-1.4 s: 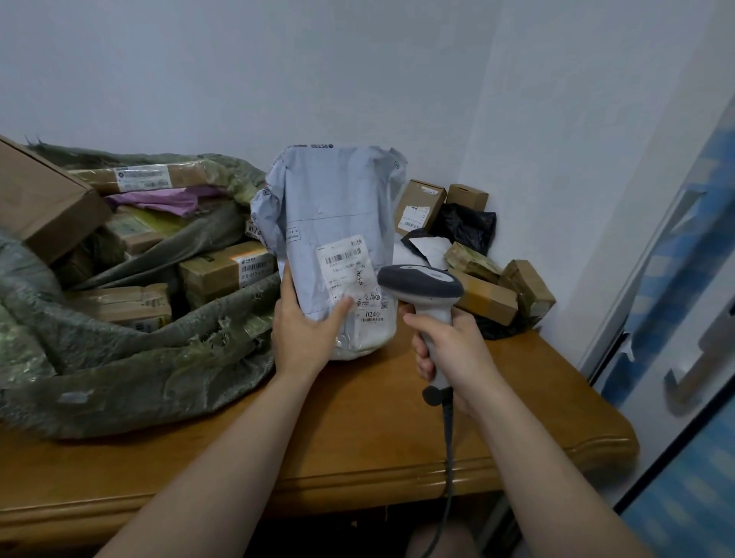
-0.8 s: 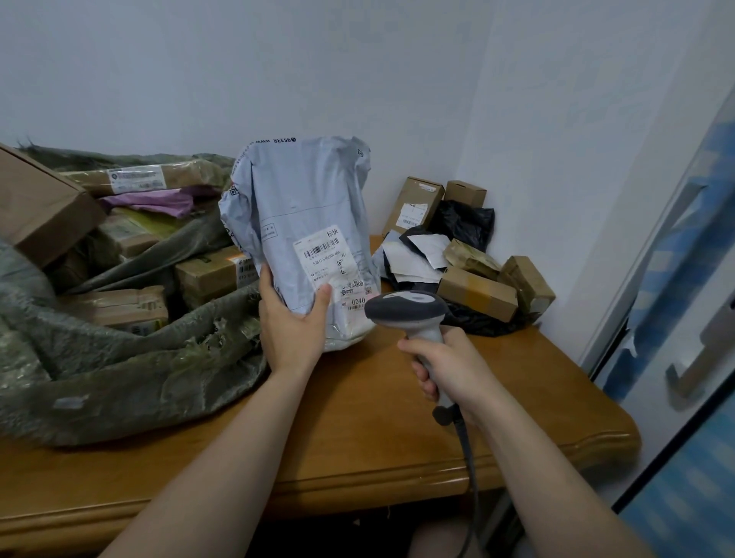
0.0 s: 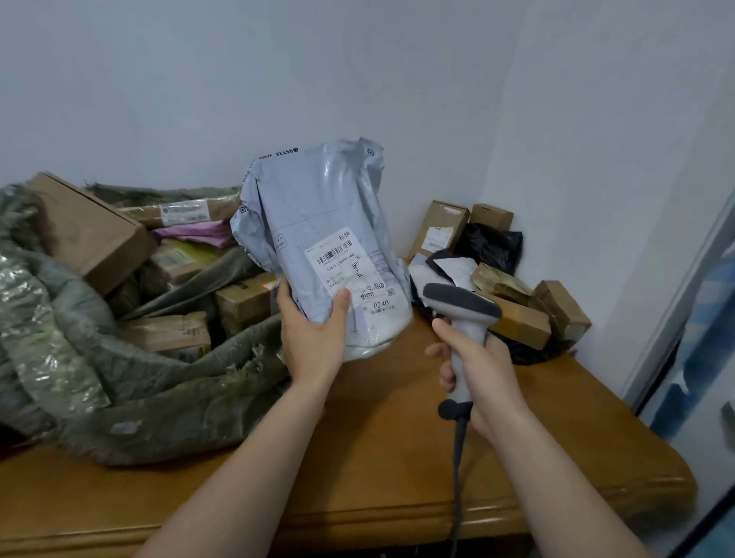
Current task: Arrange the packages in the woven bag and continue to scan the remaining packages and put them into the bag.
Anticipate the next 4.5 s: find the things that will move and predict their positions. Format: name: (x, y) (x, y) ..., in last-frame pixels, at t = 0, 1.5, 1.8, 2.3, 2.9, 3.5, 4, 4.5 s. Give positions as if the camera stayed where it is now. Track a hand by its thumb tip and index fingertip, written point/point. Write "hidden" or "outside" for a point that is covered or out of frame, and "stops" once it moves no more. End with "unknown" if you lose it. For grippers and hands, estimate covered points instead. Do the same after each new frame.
gray handheld barcode scanner: (465, 326) (323, 112) (300, 87) (211, 128) (199, 161) (303, 215) (406, 267) (442, 288)
large gray plastic mailer: (324, 245) (217, 123) (196, 121) (159, 142) (139, 171) (172, 171) stops
green woven bag: (126, 359) (209, 328) (177, 323) (168, 310) (152, 311) (155, 330) (141, 301) (182, 314)
left hand: (347, 288)/(292, 272) (177, 193)/(158, 145) (101, 144)/(124, 95) (126, 94)/(160, 37) (112, 114)/(149, 51) (254, 237)/(243, 220) (359, 279)/(348, 241) (385, 292)/(396, 269)
right hand: (433, 322)/(435, 327) (287, 164)/(315, 113) (284, 158)/(299, 83) (237, 170)/(217, 98) (180, 179)/(199, 154) (283, 231)/(305, 207) (371, 259)/(394, 268) (409, 285)/(426, 289)

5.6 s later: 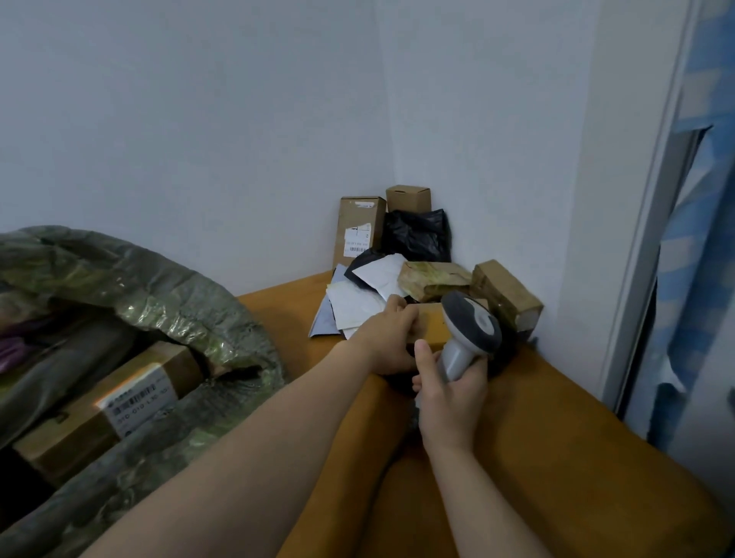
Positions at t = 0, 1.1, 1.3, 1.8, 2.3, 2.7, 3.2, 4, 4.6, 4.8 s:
gray handheld barcode scanner: (463, 343) (293, 350) (285, 355) (281, 371) (254, 398) (256, 404) (259, 403) (265, 392) (257, 400) (255, 399)
cardboard box with yellow tape and handwritten label: (428, 326) (223, 379) (206, 368) (167, 357) (146, 360) (145, 363) (155, 362) (160, 405) (165, 412) (162, 412)
left hand: (420, 355)/(412, 328) (216, 401)/(240, 385) (231, 411)/(226, 384) (182, 402)/(152, 387) (154, 401)/(136, 378) (153, 402)/(131, 380) (171, 401)/(142, 377) (142, 401)/(110, 394) (133, 398)/(112, 385) (131, 398)/(108, 384)
right hand: (420, 337)/(448, 337) (232, 367)/(285, 333) (222, 382)/(274, 350) (264, 370)/(256, 373) (242, 394)/(231, 420) (247, 400)/(238, 426) (247, 400)/(238, 425) (248, 403)/(236, 403) (241, 418)/(233, 420) (241, 418)/(230, 420)

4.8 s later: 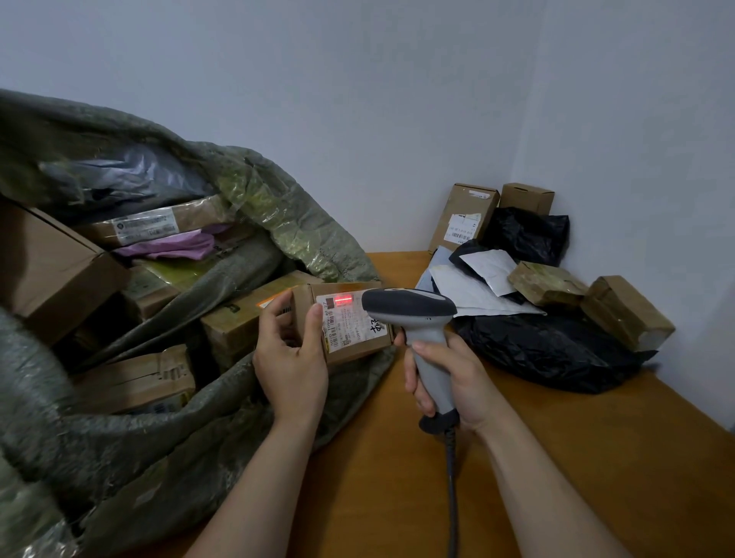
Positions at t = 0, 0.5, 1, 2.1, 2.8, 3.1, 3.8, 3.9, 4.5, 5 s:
gray handheld barcode scanner: (421, 333) (421, 333) (422, 333) (417, 333) (419, 330) (423, 329) (551, 326) (546, 326) (545, 321) (491, 317)
cardboard box with yellow tape and handwritten label: (343, 321) (344, 322) (347, 322) (272, 266) (308, 270) (301, 268) (282, 275) stops
white padded envelope marked 007: (470, 289) (470, 289) (470, 289) (470, 289) (470, 289) (470, 289) (470, 289) (470, 289) (473, 282) (399, 315)
left hand: (312, 304)/(293, 289) (314, 304)/(293, 289) (325, 307)/(297, 289) (292, 297)/(249, 267) (309, 299)/(277, 267) (304, 300)/(276, 260) (463, 325)/(463, 299) (459, 325)/(462, 307) (437, 310)/(444, 290) (363, 306)/(365, 314)
right hand: (410, 344)/(393, 345) (409, 344)/(392, 345) (406, 344)/(390, 349) (392, 357)/(387, 342) (394, 352)/(390, 349) (398, 351)/(399, 353) (524, 333)/(524, 322) (523, 334)/(518, 329) (523, 333)/(515, 329) (460, 328)/(460, 325)

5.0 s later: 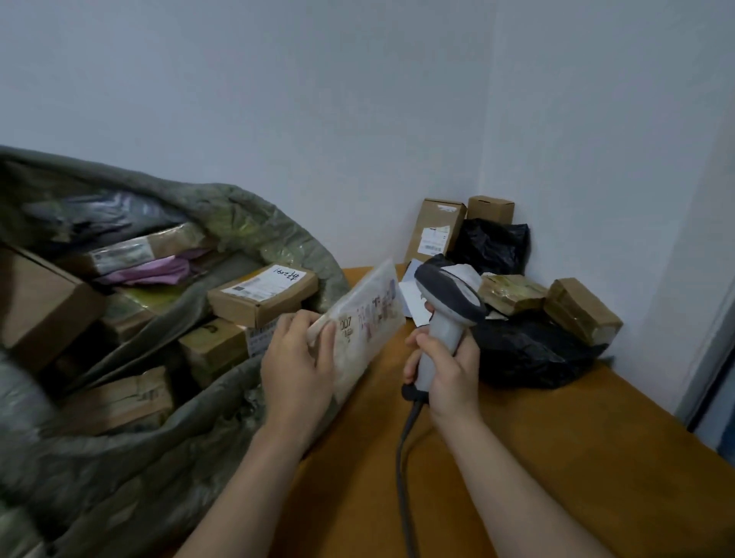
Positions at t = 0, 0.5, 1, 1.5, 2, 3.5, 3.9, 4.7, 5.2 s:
gray handheld barcode scanner: (444, 322) (392, 325) (402, 327) (388, 332) (382, 336) (379, 338) (381, 340) (468, 309) (491, 318)
white padded envelope marked 007: (359, 326) (319, 308) (336, 314) (327, 327) (319, 320) (272, 292) (270, 290) (230, 284) (230, 284)
white padded envelope with yellow mark: (413, 301) (413, 301) (413, 301) (413, 301) (413, 301) (413, 301) (413, 301) (413, 301) (457, 288)
left hand: (328, 320)/(331, 327) (269, 325)/(271, 327) (314, 353)/(275, 303) (316, 361)/(298, 309) (303, 357)/(291, 307) (235, 293)/(215, 268) (322, 312)/(274, 286) (403, 325)/(407, 291) (426, 331)/(422, 302)
right hand: (417, 334)/(419, 331) (360, 338)/(370, 321) (367, 347)/(377, 320) (360, 359)/(362, 329) (363, 369)/(354, 348) (362, 364)/(346, 333) (366, 363)/(352, 333) (444, 328)/(443, 323) (468, 336)/(464, 328)

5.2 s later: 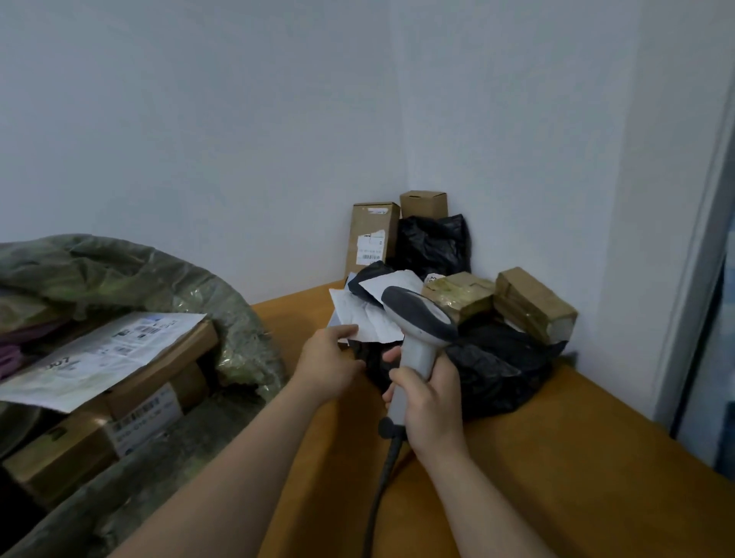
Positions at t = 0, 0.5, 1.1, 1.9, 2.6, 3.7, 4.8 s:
gray handheld barcode scanner: (418, 343) (413, 354) (339, 365) (288, 389) (275, 393) (242, 432) (260, 400)
white padded envelope with yellow mark: (363, 318) (325, 331) (196, 390) (175, 372) (186, 371) (171, 363) (165, 342)
left hand: (359, 364)/(352, 328) (294, 312)/(283, 303) (152, 400)/(157, 387) (174, 425)/(130, 378) (159, 436)/(130, 380) (133, 433)/(96, 380) (112, 351)/(84, 340)
right hand: (392, 372)/(388, 361) (381, 388)/(381, 366) (307, 401)/(311, 366) (262, 423)/(256, 376) (250, 420)/(245, 397) (220, 450)/(224, 455) (243, 402)/(221, 394)

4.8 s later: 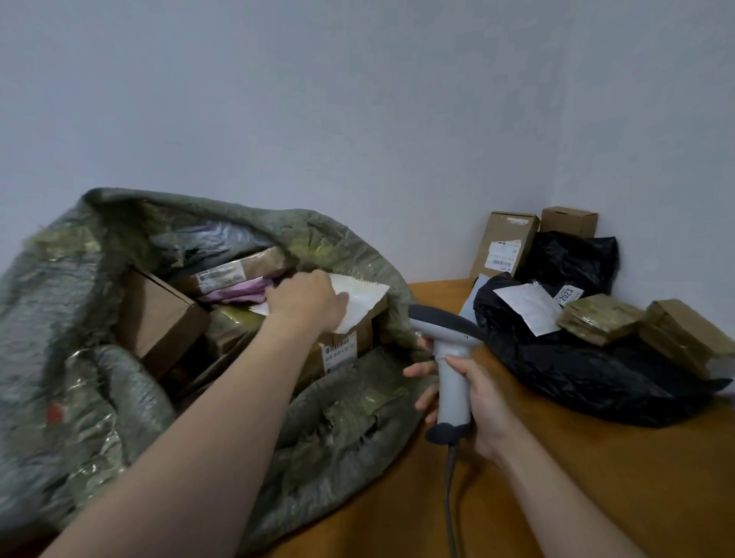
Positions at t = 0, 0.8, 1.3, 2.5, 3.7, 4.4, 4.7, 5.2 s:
gray handheld barcode scanner: (449, 354) (561, 328) (565, 331) (562, 372) (502, 378) (517, 371) (490, 333) (456, 325)
white padded envelope with yellow mark: (350, 299) (309, 298) stops
small gray mailer with red stamp: (472, 299) (472, 299) (478, 304) (469, 361) (422, 350) (426, 339) (383, 285) (344, 290)
left hand: (346, 296)/(321, 284) (475, 313)/(450, 295) (486, 323)/(478, 328) (433, 303)/(420, 313) (409, 356)/(394, 337) (410, 346)/(394, 339) (354, 269)/(354, 269) (386, 286)/(323, 288)
right hand: (440, 352)/(416, 343) (542, 329)/(529, 332) (552, 335)/(532, 333) (545, 372)/(538, 357) (491, 394)/(471, 390) (502, 382)/(493, 401) (472, 335)/(442, 322) (443, 330)/(428, 314)

